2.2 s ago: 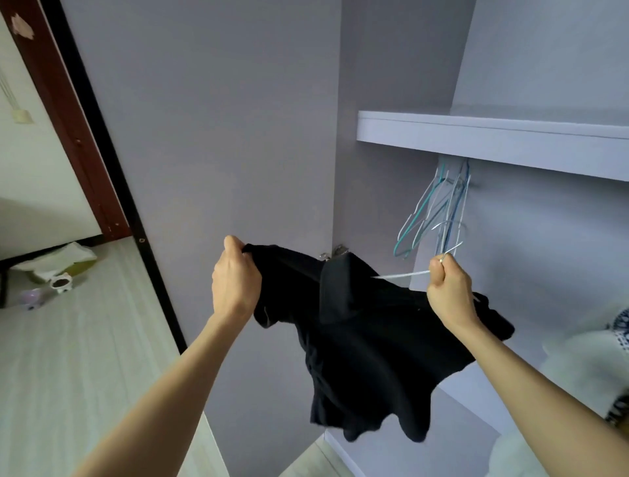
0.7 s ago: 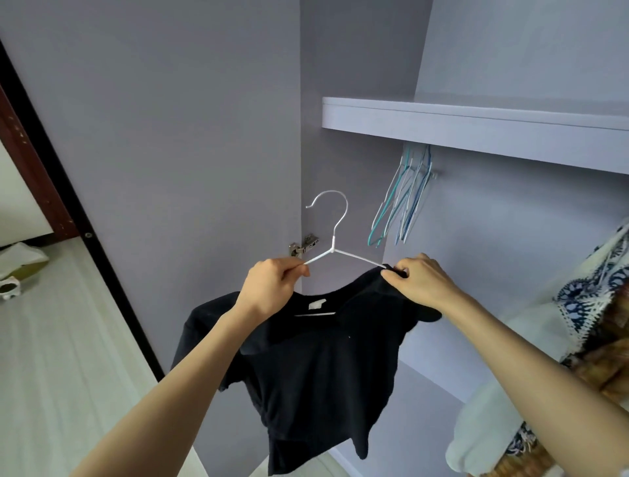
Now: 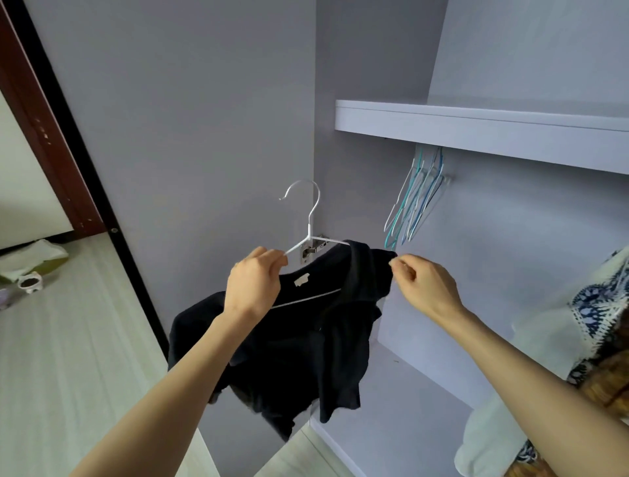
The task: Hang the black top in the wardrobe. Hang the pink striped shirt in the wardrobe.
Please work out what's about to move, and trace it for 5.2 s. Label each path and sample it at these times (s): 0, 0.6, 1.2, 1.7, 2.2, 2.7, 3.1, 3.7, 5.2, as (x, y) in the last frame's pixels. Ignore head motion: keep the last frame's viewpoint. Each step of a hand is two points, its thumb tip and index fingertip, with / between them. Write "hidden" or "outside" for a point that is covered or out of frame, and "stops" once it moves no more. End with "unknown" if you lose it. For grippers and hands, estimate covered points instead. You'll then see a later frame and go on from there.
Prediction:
black short-sleeved top: (300, 339) (305, 337) (390, 348) (505, 395) (537, 306) (525, 309) (533, 286) stops
white wire hanger: (313, 268) (303, 251) (395, 273) (511, 283) (598, 236) (581, 235) (567, 231) stops
left hand: (272, 256)/(283, 259) (272, 235)/(281, 239) (379, 255)/(384, 260) (451, 243)/(458, 220) (527, 202)/(556, 147) (506, 213)/(524, 164) (344, 273)/(344, 253) outside unknown
right hand: (397, 262)/(397, 276) (444, 270)/(440, 280) (475, 317)/(478, 313) (573, 338)/(562, 304) (601, 264)/(623, 236) (554, 264)/(571, 243) (402, 294)/(393, 288) outside unknown

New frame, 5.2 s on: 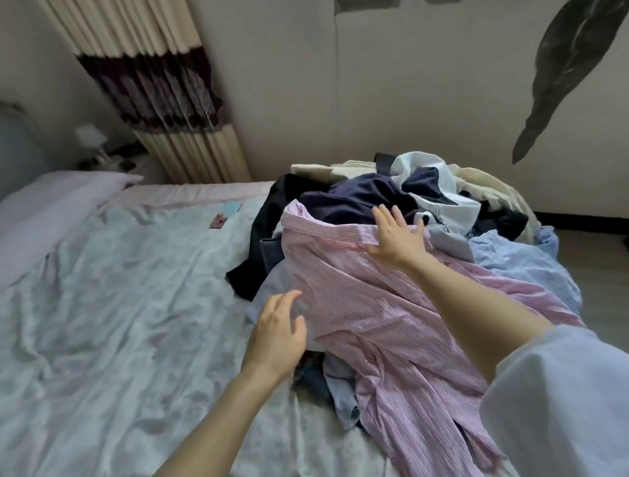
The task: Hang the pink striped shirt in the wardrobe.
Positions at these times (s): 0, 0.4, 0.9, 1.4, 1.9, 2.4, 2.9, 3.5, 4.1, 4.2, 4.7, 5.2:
pink striped shirt: (413, 334) (433, 368) outside hidden hidden hidden hidden hidden hidden hidden hidden hidden
left hand: (301, 310)/(300, 284) (307, 332)/(299, 280) outside unknown
right hand: (363, 244)/(375, 207) (376, 305)/(360, 291) outside unknown

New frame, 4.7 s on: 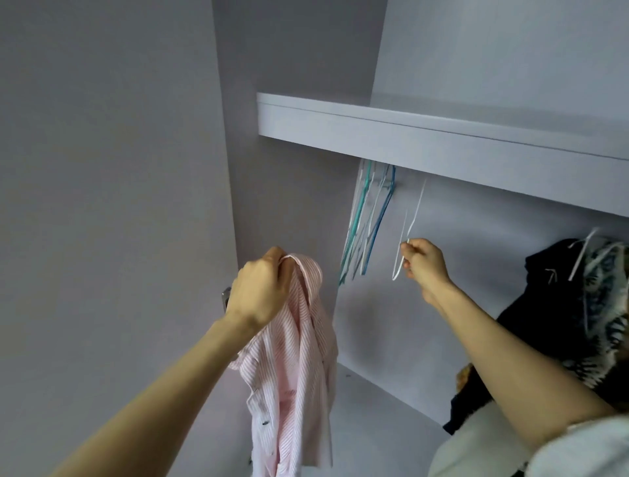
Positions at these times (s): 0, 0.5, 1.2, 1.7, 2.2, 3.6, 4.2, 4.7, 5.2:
pink striped shirt: (290, 369) (253, 474) outside outside outside outside outside outside outside
white notched wire hanger: (408, 236) (429, 303) (405, 432) (358, 410) (350, 467) (312, 474) (319, 450) (278, 432) (257, 384)
left hand: (285, 253)/(281, 267) (270, 327)/(262, 345) (229, 363)/(222, 382) (221, 349)/(224, 353) (204, 354)/(198, 334) (158, 331)/(152, 318) (153, 350)/(153, 340) (168, 393)/(199, 343) (199, 323)/(202, 324)
right hand: (403, 246)/(399, 251) (407, 352)/(403, 345) (355, 395)/(359, 406) (416, 368)/(410, 412) (366, 364)/(392, 411) (304, 364)/(332, 414) (295, 350)/(317, 391) (310, 336)/(304, 394) (288, 372)/(287, 338)

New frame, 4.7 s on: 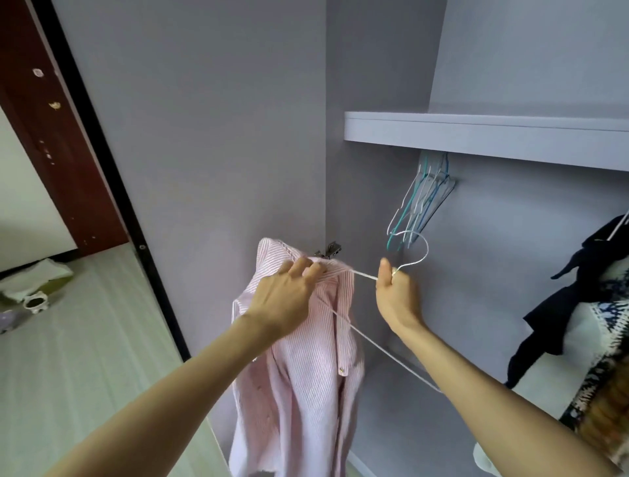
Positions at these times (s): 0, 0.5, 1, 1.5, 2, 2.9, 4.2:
pink striped shirt: (300, 369) (307, 369) (317, 363) (323, 347) (366, 340) (354, 339) (410, 360)
white notched wire hanger: (369, 307) (359, 267) (355, 235) (342, 285) (363, 277) (367, 249) (396, 277)
left hand: (307, 278)/(321, 255) (321, 244)/(319, 249) (315, 218)/(318, 234) (305, 251)/(326, 232) (333, 242)/(329, 230) (336, 219)/(338, 213) (332, 257)/(320, 243)
right hand: (386, 259)/(383, 291) (380, 251)/(378, 239) (330, 296)/(340, 274) (395, 255)/(394, 243) (478, 243)/(466, 230) (445, 321)/(451, 318) (428, 257)/(431, 262)

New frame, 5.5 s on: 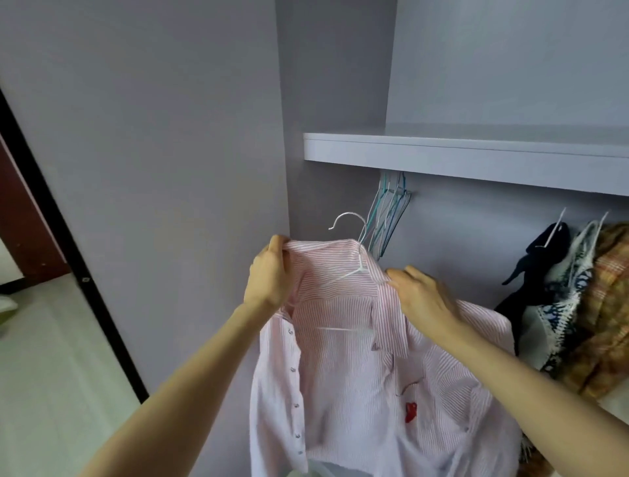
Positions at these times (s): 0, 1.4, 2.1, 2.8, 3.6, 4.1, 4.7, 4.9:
pink striped shirt: (369, 374) (366, 370) (362, 377) (355, 369) (433, 330) (457, 284) (446, 318) (446, 318)
white notched wire hanger: (356, 300) (357, 298) (323, 302) (351, 298) (451, 267) (511, 226) (509, 238) hidden
left hand: (278, 253)/(287, 242) (350, 228)/(361, 243) (312, 230)/(319, 248) (359, 231)/(368, 245) (392, 215)/(393, 193) (463, 206)/(472, 159) (415, 236)/(422, 200) (359, 260)/(360, 240)
right hand: (404, 289)/(390, 280) (375, 277)/(375, 271) (453, 317)/(463, 326) (411, 323)/(394, 297) (474, 281)/(467, 286) (508, 239)/(512, 241) (472, 257)/(472, 243) (416, 274)/(409, 264)

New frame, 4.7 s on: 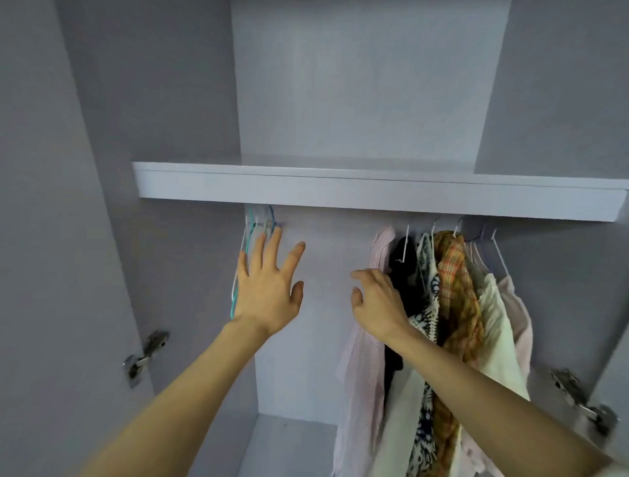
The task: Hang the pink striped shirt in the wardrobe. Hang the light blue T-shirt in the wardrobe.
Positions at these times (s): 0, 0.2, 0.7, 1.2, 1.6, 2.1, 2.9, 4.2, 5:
light blue T-shirt: hidden hidden hidden hidden hidden hidden hidden outside (171, 389)
left hand: (301, 276)/(300, 235) (240, 323)/(237, 295) unknown
right hand: (357, 286)/(353, 271) (312, 323)/(302, 312) outside unknown

